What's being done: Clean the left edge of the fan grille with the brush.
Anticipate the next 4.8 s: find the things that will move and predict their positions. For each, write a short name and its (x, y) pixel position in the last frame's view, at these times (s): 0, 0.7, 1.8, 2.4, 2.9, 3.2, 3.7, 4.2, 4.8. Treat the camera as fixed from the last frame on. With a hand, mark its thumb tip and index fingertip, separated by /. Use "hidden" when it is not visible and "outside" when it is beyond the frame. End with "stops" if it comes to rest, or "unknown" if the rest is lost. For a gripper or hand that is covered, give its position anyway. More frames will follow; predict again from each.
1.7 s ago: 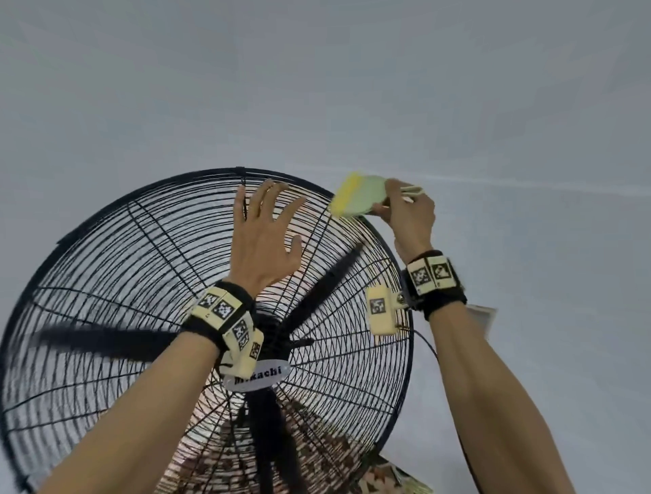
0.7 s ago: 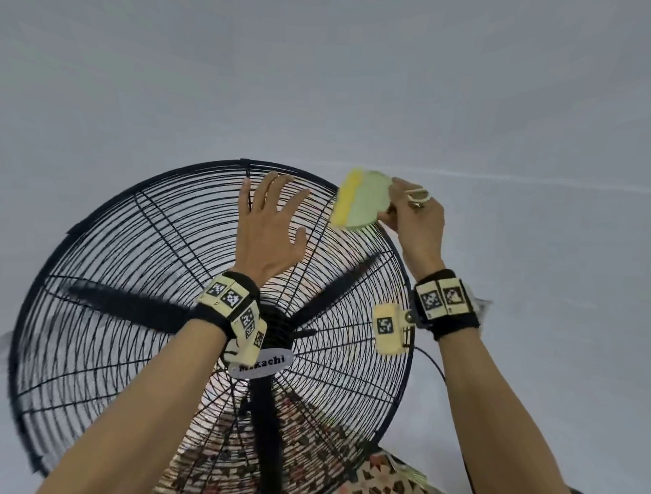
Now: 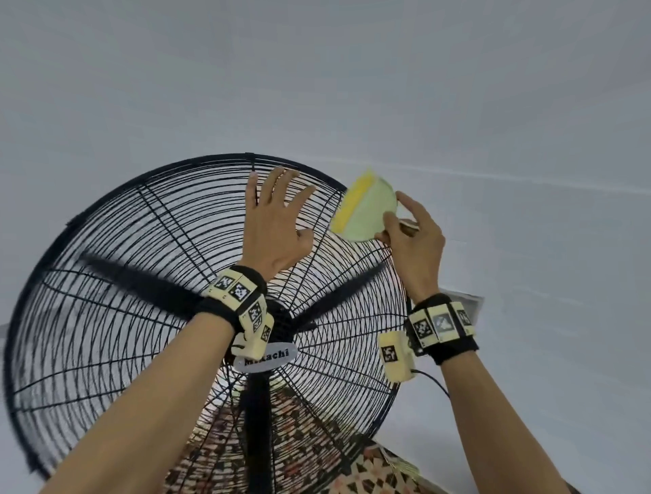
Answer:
pale green brush with yellow bristles: (368, 209) (357, 222) (331, 270) (325, 301) (324, 291) (325, 296) (313, 319) (291, 361) (290, 360)
left hand: (305, 229)/(310, 188) (303, 232)/(310, 190) (278, 295)/(275, 244) (275, 293)/(272, 245) (274, 297)/(273, 249) (274, 300)/(273, 249) (266, 308)/(271, 252) stops
right hand: (391, 215)/(397, 196) (377, 228)/(384, 211) (352, 279)/(360, 257) (347, 306)/(351, 282) (343, 304)/(353, 278) (343, 310)/(353, 286) (332, 330)/(339, 305) (311, 364)/(315, 335) (312, 362)/(313, 334)

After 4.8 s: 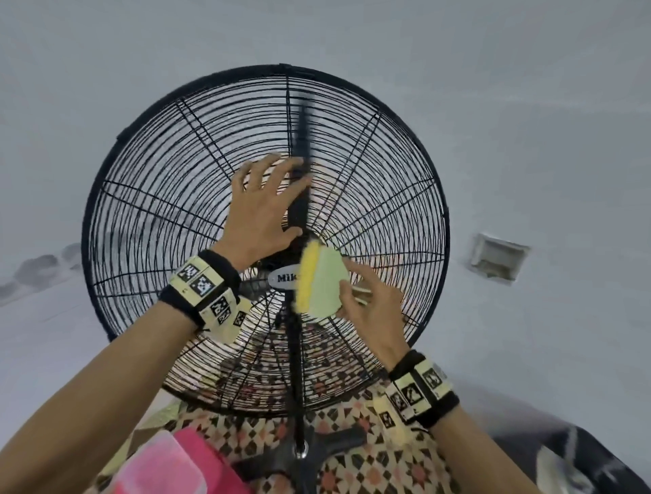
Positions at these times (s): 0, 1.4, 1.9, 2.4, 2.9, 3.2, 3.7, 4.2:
pale green brush with yellow bristles: (323, 281) (336, 261) (308, 230) (338, 233) (341, 217) (342, 218) (305, 199) (330, 185)
left hand: (297, 232)/(303, 176) (284, 239)/(282, 182) (285, 241)/(284, 183) (285, 241)/(283, 181) (288, 241)/(275, 186) stops
right hand: (344, 284)/(346, 259) (349, 257)/(356, 235) (327, 233)/(333, 208) (353, 228)/(359, 210) (352, 210)/(360, 190) (354, 211)/(363, 191) (321, 198)/(322, 174) (343, 181)/(342, 157)

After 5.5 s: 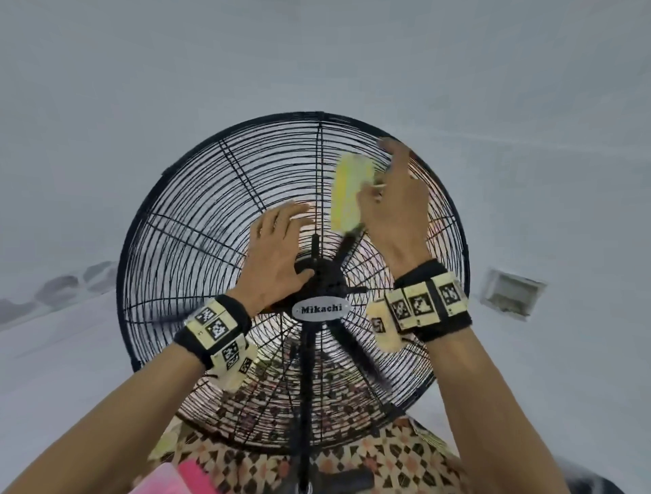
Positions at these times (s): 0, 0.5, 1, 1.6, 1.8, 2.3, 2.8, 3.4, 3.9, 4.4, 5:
pale green brush with yellow bristles: (352, 189) (338, 175) (383, 167) (346, 161) (389, 173) (347, 138) (343, 122) (369, 122) (423, 80) (400, 56) (357, 112)
left hand: (314, 275)/(304, 224) (309, 191)/(301, 152) (316, 191)/(296, 145) (319, 195)/(299, 147) stops
right hand: (371, 184)/(382, 143) (357, 166)/(366, 121) (399, 165)/(411, 109) (367, 147)/(371, 97) (415, 151)/(428, 106) (372, 122)/(379, 72) (359, 90)/(379, 58) (382, 113)/(402, 82) (409, 125)/(434, 84) (389, 97)/(406, 64) (376, 96)/(386, 79)

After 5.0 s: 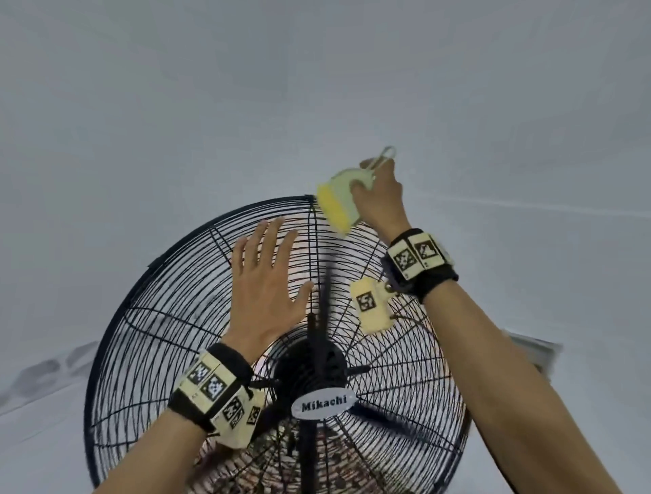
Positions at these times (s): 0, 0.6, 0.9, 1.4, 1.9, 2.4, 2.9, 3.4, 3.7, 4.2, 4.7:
pale green brush with yellow bristles: (345, 196) (319, 191) (311, 187) (317, 199) (323, 212) (322, 208) (329, 241) (323, 241) (326, 256) (325, 306) (334, 305)
left hand: (310, 279)/(290, 232) (307, 281)/(288, 232) (308, 280)/(288, 232) (308, 280)/(288, 233) (307, 279)/(288, 232) (306, 281)/(287, 232) (306, 279)/(287, 232) (307, 280)/(287, 232) (302, 284)/(287, 233) stops
right hand: (363, 182)/(371, 165) (329, 168)/(338, 157) (318, 163)/(325, 147) (318, 170)/(330, 159) (330, 176)/(341, 173) (327, 190)/(323, 171) (336, 222)/(340, 197) (327, 247)/(335, 207) (332, 260)/(342, 220) (333, 296)/(331, 260) (342, 312)/(349, 270)

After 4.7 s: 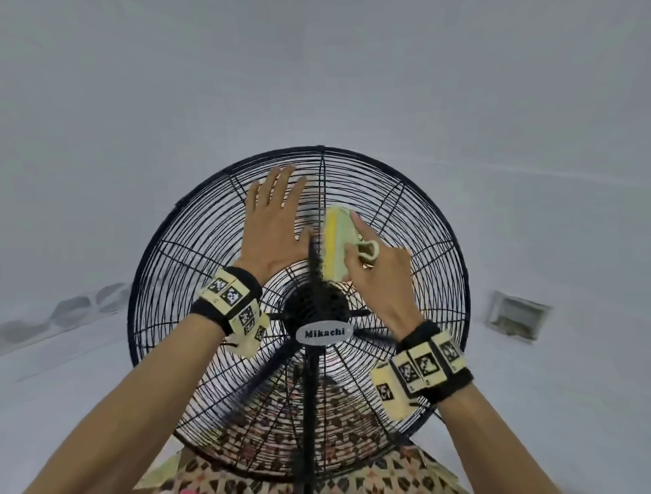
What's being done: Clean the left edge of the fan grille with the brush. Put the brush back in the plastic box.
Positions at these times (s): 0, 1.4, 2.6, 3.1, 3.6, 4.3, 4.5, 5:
pale green brush with yellow bristles: (341, 242) (332, 323) (351, 319) (344, 309) (325, 304) (146, 433) (101, 479) outside
left hand: (309, 227)/(300, 179) (305, 321)/(298, 267) (308, 328)/(297, 271) (304, 327)/(297, 270) (303, 330)/(296, 273) (113, 464)/(116, 439) outside/(64, 487) outside
right hand: (348, 248)/(356, 212) (340, 321)/(339, 290) (357, 327)/(366, 298) (344, 327)/(350, 291) (331, 316)/(338, 286) (154, 457)/(172, 425) outside/(126, 475) outside

